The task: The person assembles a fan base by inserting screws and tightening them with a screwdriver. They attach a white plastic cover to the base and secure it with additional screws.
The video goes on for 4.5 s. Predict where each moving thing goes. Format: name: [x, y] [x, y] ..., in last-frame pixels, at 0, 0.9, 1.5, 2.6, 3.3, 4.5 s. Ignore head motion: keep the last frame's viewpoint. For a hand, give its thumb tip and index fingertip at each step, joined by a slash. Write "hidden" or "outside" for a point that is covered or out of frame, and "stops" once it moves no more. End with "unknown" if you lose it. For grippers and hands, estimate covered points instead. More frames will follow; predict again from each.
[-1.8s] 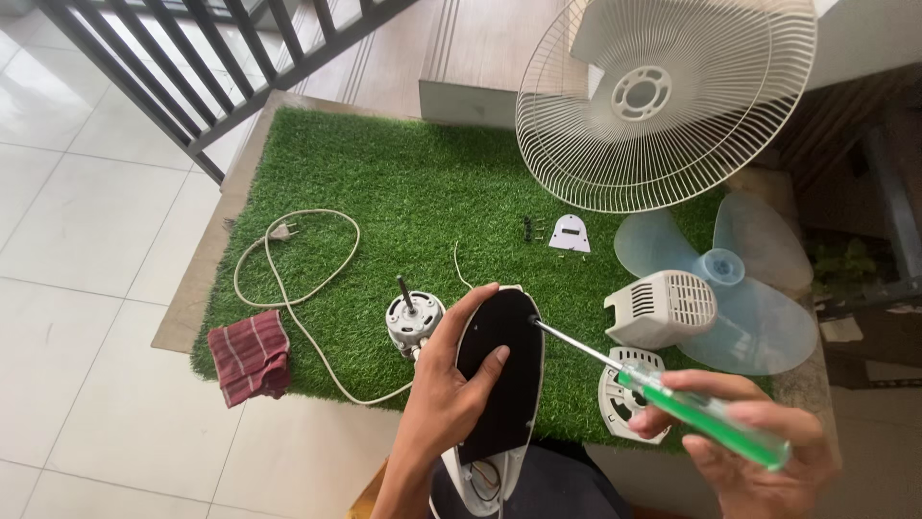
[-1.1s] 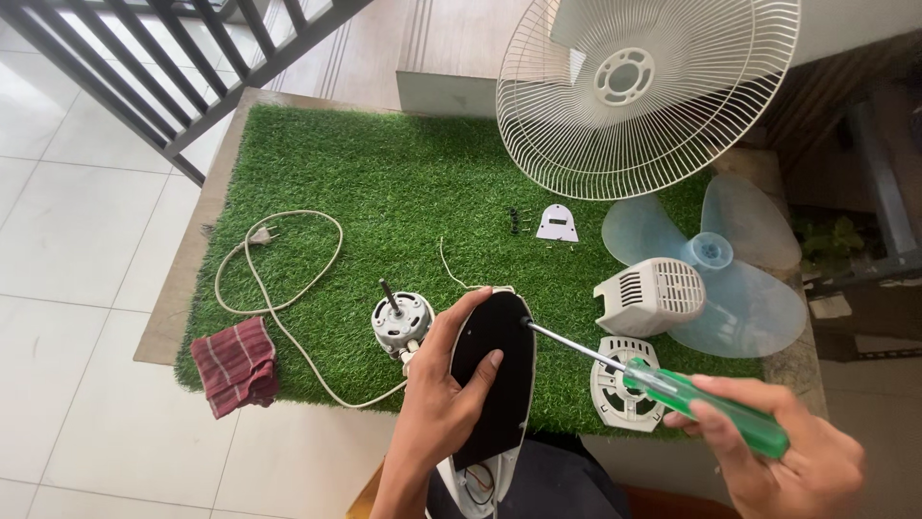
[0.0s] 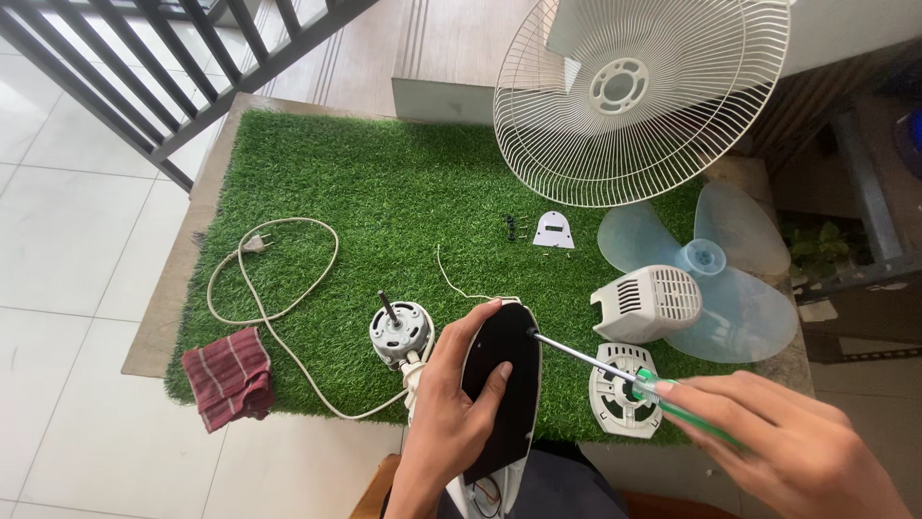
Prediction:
green-handled screwdriver: [651, 389] [661, 370] [660, 371] [642, 357] [529, 333] [533, 337]
white fan base with black bottom plate: [498, 399] [499, 395] [504, 395] [493, 388] [461, 406] [479, 384]
small metal screw: [533, 333] [531, 328] [538, 328] [523, 320] [493, 350] [508, 330]
left hand: [508, 367]/[493, 303] [507, 366]/[495, 303] [513, 366]/[504, 304] [496, 358]/[477, 295] [461, 383]/[433, 320] [476, 371]/[454, 310]
right hand: [685, 439]/[667, 387] [687, 402]/[682, 356] [689, 413]/[680, 370] [665, 393]/[664, 367] [537, 351]/[542, 335] [521, 291]/[517, 276]

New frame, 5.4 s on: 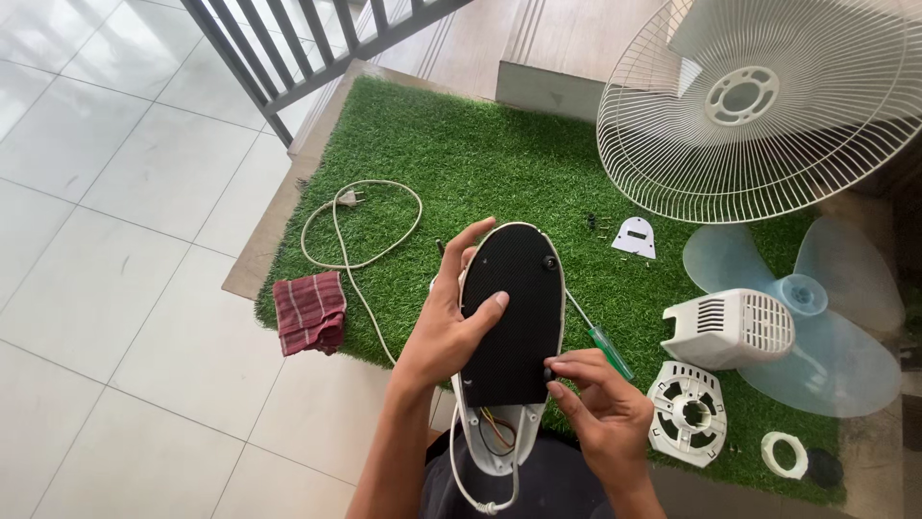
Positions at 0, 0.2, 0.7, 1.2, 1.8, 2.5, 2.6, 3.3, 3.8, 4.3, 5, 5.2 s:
white fan base with black bottom plate: [510, 334] [508, 331] [508, 325] [510, 318] [506, 317] [507, 315] [505, 315] [502, 315] [481, 341] [505, 376] [528, 329] [531, 323]
small black rubber foot: [549, 373] [546, 370] [517, 373] [492, 371] [463, 368] [462, 368] [459, 367] [454, 371] [438, 391] [457, 426] [480, 376] [484, 372]
small metal screw: hidden hidden hidden hidden hidden hidden hidden hidden hidden hidden [606, 299] [551, 364]
small metal screw: [550, 262] [548, 259] [551, 256] [554, 256] [549, 252] [550, 251] [547, 251] [545, 254] [528, 268] [553, 305] [571, 256] [574, 255]
left hand: [504, 301]/[490, 222] [498, 341]/[460, 249] [493, 328]/[467, 257] [497, 330]/[472, 263] [460, 381]/[447, 316] [463, 378]/[461, 353] [460, 375]/[459, 352] [456, 378]/[454, 359] [434, 396]/[430, 376] [458, 416]/[474, 384] [481, 385]/[476, 362] [486, 380]/[480, 358]
right hand: [552, 387]/[555, 365] [552, 382]/[555, 362] [524, 385]/[528, 364] [470, 382]/[475, 362] [467, 379]/[473, 359] [474, 378]/[476, 363] [472, 378]/[474, 362] [495, 382]/[493, 366] [621, 270]/[621, 259] [612, 249]/[614, 244] [612, 314]/[608, 300] [574, 381]/[564, 367]

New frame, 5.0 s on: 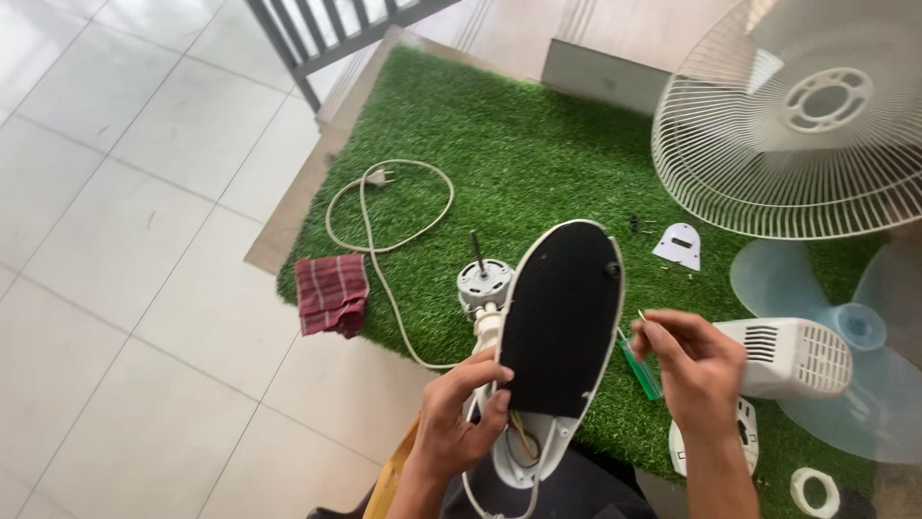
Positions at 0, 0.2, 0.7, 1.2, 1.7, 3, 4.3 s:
small metal screw: [641, 314] [580, 382] [522, 388] [521, 389] hidden [510, 390] hidden
right hand: [646, 331]/[644, 316] [604, 403]/[594, 386] [539, 401]/[530, 386] [531, 398]/[528, 387] [529, 406]/[517, 387] [522, 401]/[520, 382] [520, 404]/[519, 385]

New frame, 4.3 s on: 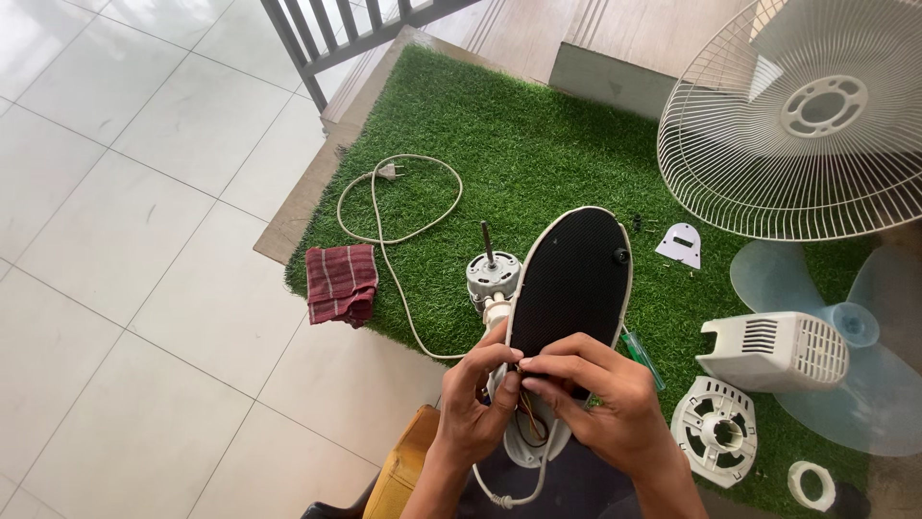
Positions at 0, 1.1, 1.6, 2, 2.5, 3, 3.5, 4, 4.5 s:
green-handled screwdriver: [631, 340] [631, 340] [631, 340] [631, 340] [631, 340] [631, 340] [629, 340] [756, 403] [664, 441]
right hand: [532, 382]/[531, 363] [531, 381]/[523, 364] [528, 380]/[521, 363] [526, 379]/[522, 362] [525, 379]/[521, 362] [536, 379]/[537, 367] [628, 366]/[642, 353] [798, 418]/[796, 385] [724, 497]/[723, 441]

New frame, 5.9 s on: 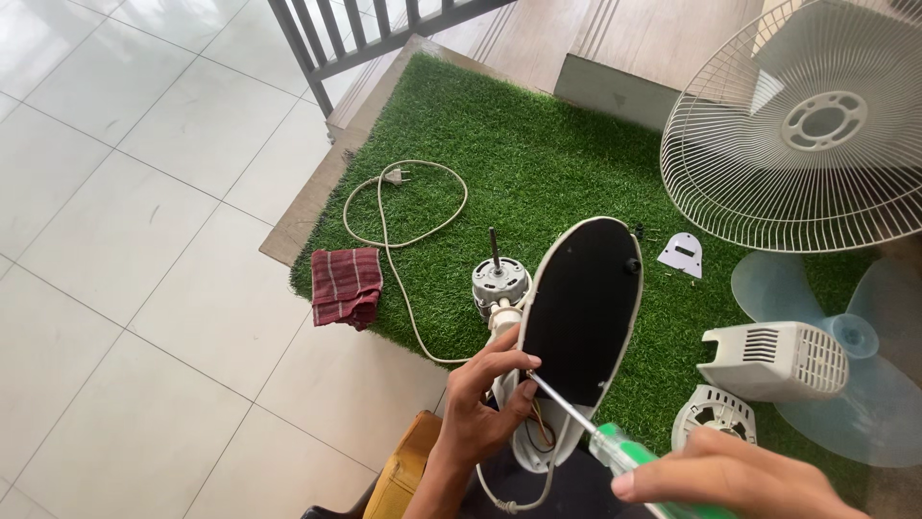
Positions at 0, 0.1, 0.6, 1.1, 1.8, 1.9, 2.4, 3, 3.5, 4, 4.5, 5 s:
green-handled screwdriver: [617, 448] [608, 449] [568, 437] [553, 439] [615, 455] [627, 461] [739, 444] [789, 459] [789, 458] [775, 457] [760, 461] [754, 467]
white fan base with black bottom plate: [579, 329] [574, 326] [572, 333] [566, 338] [573, 334] [580, 335] [625, 321] [657, 344] [651, 339] [644, 341] [634, 340] [632, 344]
small black rubber foot: [527, 375] [523, 371] [520, 375] [516, 375] [523, 371] [530, 370] [593, 363] [633, 387] [626, 385] [616, 388] [603, 387] [600, 390]
small metal screw: [529, 373] [526, 370] [523, 373] [519, 374] [526, 371] [533, 370] [596, 362] [638, 387] [631, 385] [621, 388] [608, 387] [605, 390]
small metal screw: [632, 265] [627, 262] [627, 267] [622, 268] [626, 265] [634, 265] [677, 251] [716, 281] [708, 274] [701, 273] [691, 272] [688, 275]
left hand: [534, 383]/[533, 358] [529, 381]/[528, 354] [523, 386]/[523, 358] [518, 388]/[521, 360] [527, 381]/[526, 354] [534, 381]/[536, 353] [596, 372]/[595, 345] [632, 396]/[636, 370] [627, 393]/[628, 368] [619, 396]/[620, 369] [607, 396]/[606, 370] [603, 400]/[602, 375]
right hand: [663, 516]/[649, 468] [671, 516]/[649, 463] outside [619, 516]/[588, 507] outside/[697, 516] outside/[688, 506] [800, 494]/[825, 441] [852, 495]/[888, 460] [855, 510]/[894, 472] [841, 508]/[878, 472] [809, 506]/[858, 465] outside/[817, 483]

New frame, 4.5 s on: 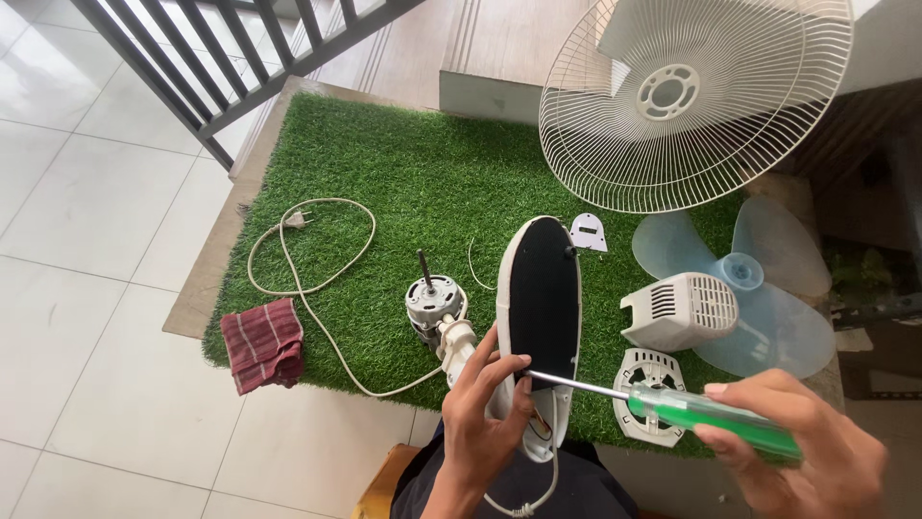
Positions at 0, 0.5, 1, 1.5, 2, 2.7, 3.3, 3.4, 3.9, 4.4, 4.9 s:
green-handled screwdriver: [651, 402] [645, 410] [645, 419] [645, 450] [655, 445] [657, 453] [667, 469] [666, 473] [677, 470] [682, 477] [672, 460]
white fan base with black bottom plate: [540, 323] [540, 327] [543, 331] [549, 346] [550, 344] [549, 342] [554, 346] stops
small black rubber foot: [523, 373] [521, 378] [524, 383] [529, 399] [531, 397] [531, 396] [539, 399] [538, 400] [547, 400] stops
small metal screw: [527, 372] [526, 376] [527, 381] [532, 400] [534, 397] [534, 397] [542, 400] [541, 402] [550, 401] stops
small metal screw: [572, 251] [571, 254] [576, 260] [586, 275] [586, 275] [582, 273] [588, 277] stops
left hand: [529, 381]/[521, 357] [526, 386]/[520, 363] [530, 391]/[524, 365] [536, 411]/[507, 337] [539, 411]/[512, 338] [538, 415]/[513, 340] [545, 416]/[519, 341] [544, 419]/[519, 344] [555, 419]/[530, 340] stops
right hand: [696, 429]/[720, 383] [692, 456]/[692, 408] [682, 458]/[685, 417] [693, 500]/[679, 449] [706, 504]/[676, 451] [698, 507]/[668, 452] outside/[683, 462] outside/[694, 466] [718, 515]/[717, 486] outside/[703, 467] [681, 471]/[685, 479]

